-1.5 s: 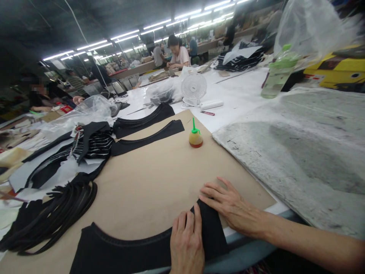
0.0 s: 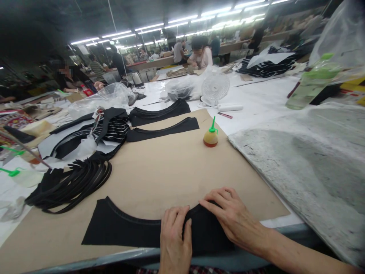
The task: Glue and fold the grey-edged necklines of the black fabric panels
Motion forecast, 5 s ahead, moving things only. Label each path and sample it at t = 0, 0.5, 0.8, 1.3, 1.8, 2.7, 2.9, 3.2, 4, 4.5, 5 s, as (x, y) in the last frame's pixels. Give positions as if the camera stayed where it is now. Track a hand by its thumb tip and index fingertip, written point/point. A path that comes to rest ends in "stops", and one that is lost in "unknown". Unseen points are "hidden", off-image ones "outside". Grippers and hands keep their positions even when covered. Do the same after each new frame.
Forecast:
black fabric panel with curved neckline: (154, 234) (153, 234) (153, 234) (151, 235) (150, 237) (149, 247) (147, 253) (146, 255) (145, 259) (148, 256) (154, 245)
left hand: (185, 219)/(189, 207) (183, 232)/(191, 217) (180, 226)/(184, 211) (179, 228)/(188, 213) (179, 227)/(188, 213) (180, 226)/(185, 230) (177, 234)/(186, 233) (178, 237)/(186, 235) (178, 236)/(186, 234) (179, 231)/(186, 237) (175, 234)/(177, 233)
right hand: (216, 211)/(201, 206) (208, 215)/(196, 211) (201, 215)/(192, 213) (198, 220)/(187, 215) (200, 219)/(188, 214) (201, 219)/(200, 222) (206, 222)/(201, 227) (211, 231)/(201, 229) (201, 233)/(195, 232) (193, 228)/(195, 235) (192, 223)/(197, 229)

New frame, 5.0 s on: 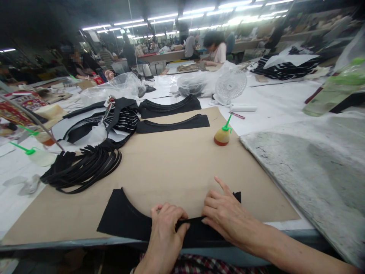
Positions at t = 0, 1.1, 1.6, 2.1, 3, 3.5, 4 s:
black fabric panel with curved neckline: (165, 232) (180, 226) (184, 221) (182, 196) stops
left hand: (185, 224)/(188, 224) (180, 221)/(179, 208) (127, 196)/(126, 194) (126, 177)/(126, 169) (159, 202)/(165, 185) (170, 208)/(174, 186) (163, 194)/(169, 186)
right hand: (203, 216)/(208, 222) (195, 214)/(198, 220) unknown

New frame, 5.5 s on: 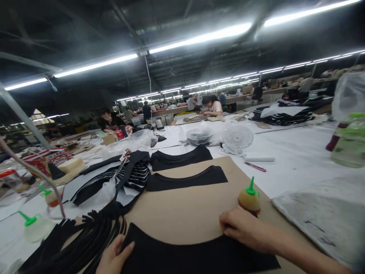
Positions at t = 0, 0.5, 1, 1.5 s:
black fabric panel with curved neckline: (191, 257) (180, 183) stops
right hand: (229, 230)/(228, 236) (202, 170)/(200, 174) (202, 177)/(196, 174) (199, 175)/(197, 174)

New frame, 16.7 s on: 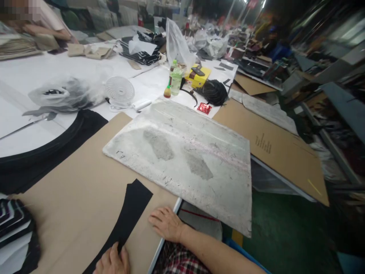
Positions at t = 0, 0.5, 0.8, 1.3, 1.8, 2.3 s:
black fabric panel with curved neckline: (119, 234) (119, 234) (119, 234) (119, 234) (110, 247) (103, 249)
right hand: (154, 230)/(149, 221) (156, 229)/(151, 222) (155, 231)/(149, 221) (158, 225)/(147, 220) (154, 185)/(148, 188) (144, 187)/(138, 187)

